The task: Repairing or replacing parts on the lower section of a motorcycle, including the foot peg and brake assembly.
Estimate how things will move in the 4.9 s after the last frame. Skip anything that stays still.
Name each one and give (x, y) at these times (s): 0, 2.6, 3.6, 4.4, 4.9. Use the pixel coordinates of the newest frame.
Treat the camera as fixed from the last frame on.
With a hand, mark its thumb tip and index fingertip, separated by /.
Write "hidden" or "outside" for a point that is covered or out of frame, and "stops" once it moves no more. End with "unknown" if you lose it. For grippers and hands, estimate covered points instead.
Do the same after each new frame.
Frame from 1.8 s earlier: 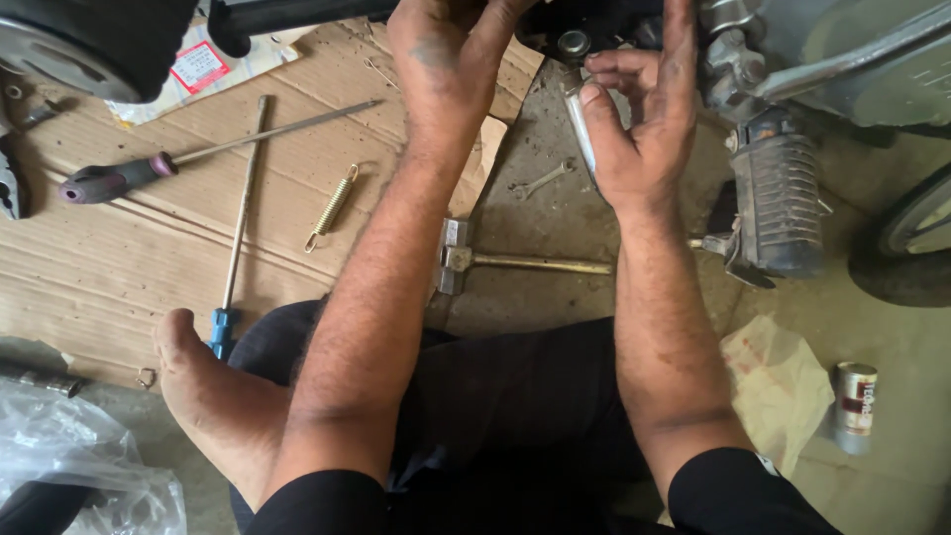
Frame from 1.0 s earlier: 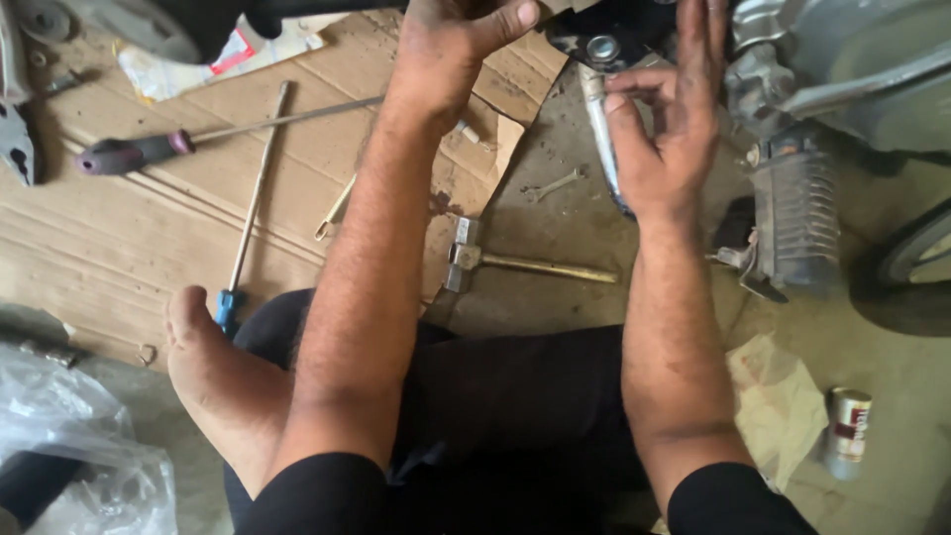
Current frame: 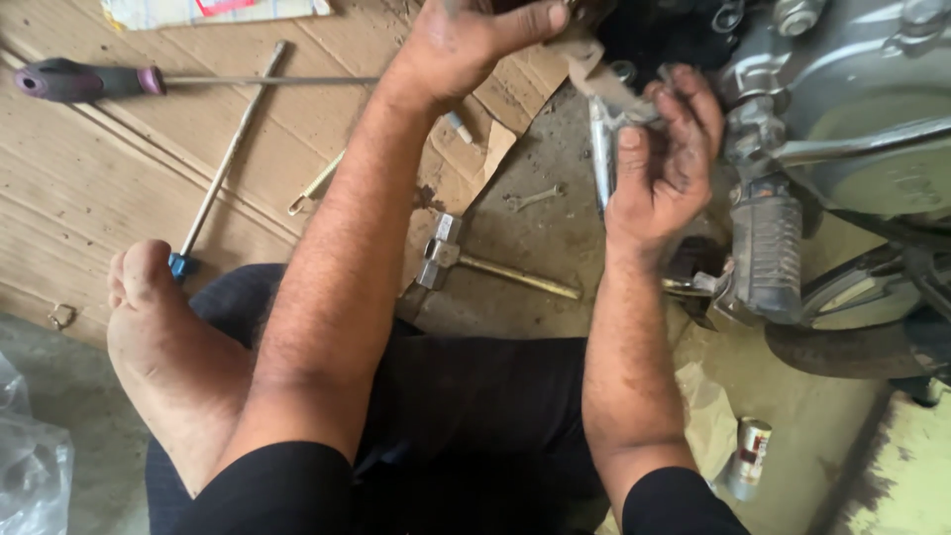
chrome brake pedal lever with bracket: (603, 166) hidden (681, 310) (661, 292) (684, 291)
left hand: (556, 23)/outside outside (597, 170)/(587, 168) (575, 140)/(571, 135) (594, 128)/(610, 111)
right hand: (627, 133)/(658, 96) (615, 248)/(607, 257) (673, 185)/(666, 193) (678, 167)/(674, 164) (681, 180)/(715, 150)

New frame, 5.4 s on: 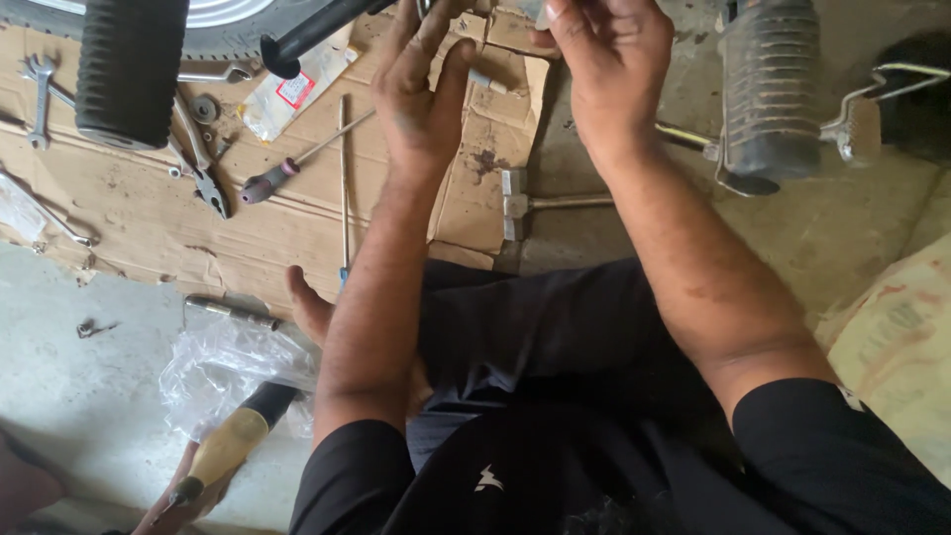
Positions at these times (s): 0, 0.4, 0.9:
left hand: (467, 45)/outside (459, 53)/(450, 15) (472, 57)/(446, 20)
right hand: (558, 3)/outside outside (523, 45)/(532, 5)

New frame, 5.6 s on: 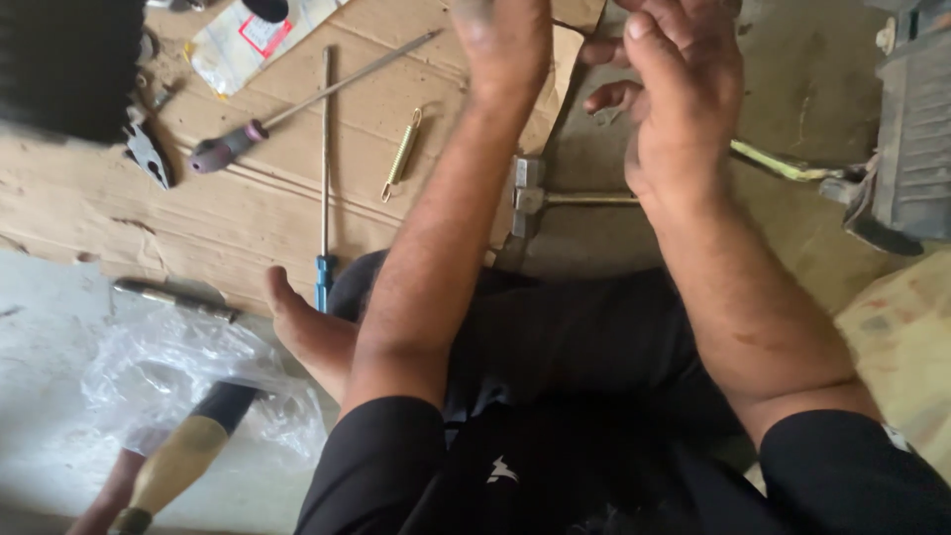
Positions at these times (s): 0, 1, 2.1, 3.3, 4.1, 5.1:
chrome brake pedal lever with bracket: (776, 163) (783, 167) (650, 128) (686, 155) (639, 119) (689, 143)
left hand: outside/(543, 2) outside outside outside (515, 7)/outside (441, 90)/(413, 60)
right hand: (639, 29)/outside (580, 75)/outside (527, 124)/(651, 16) (641, 31)/(604, 25) (675, 26)/(643, 5) (530, 167)/(542, 140)

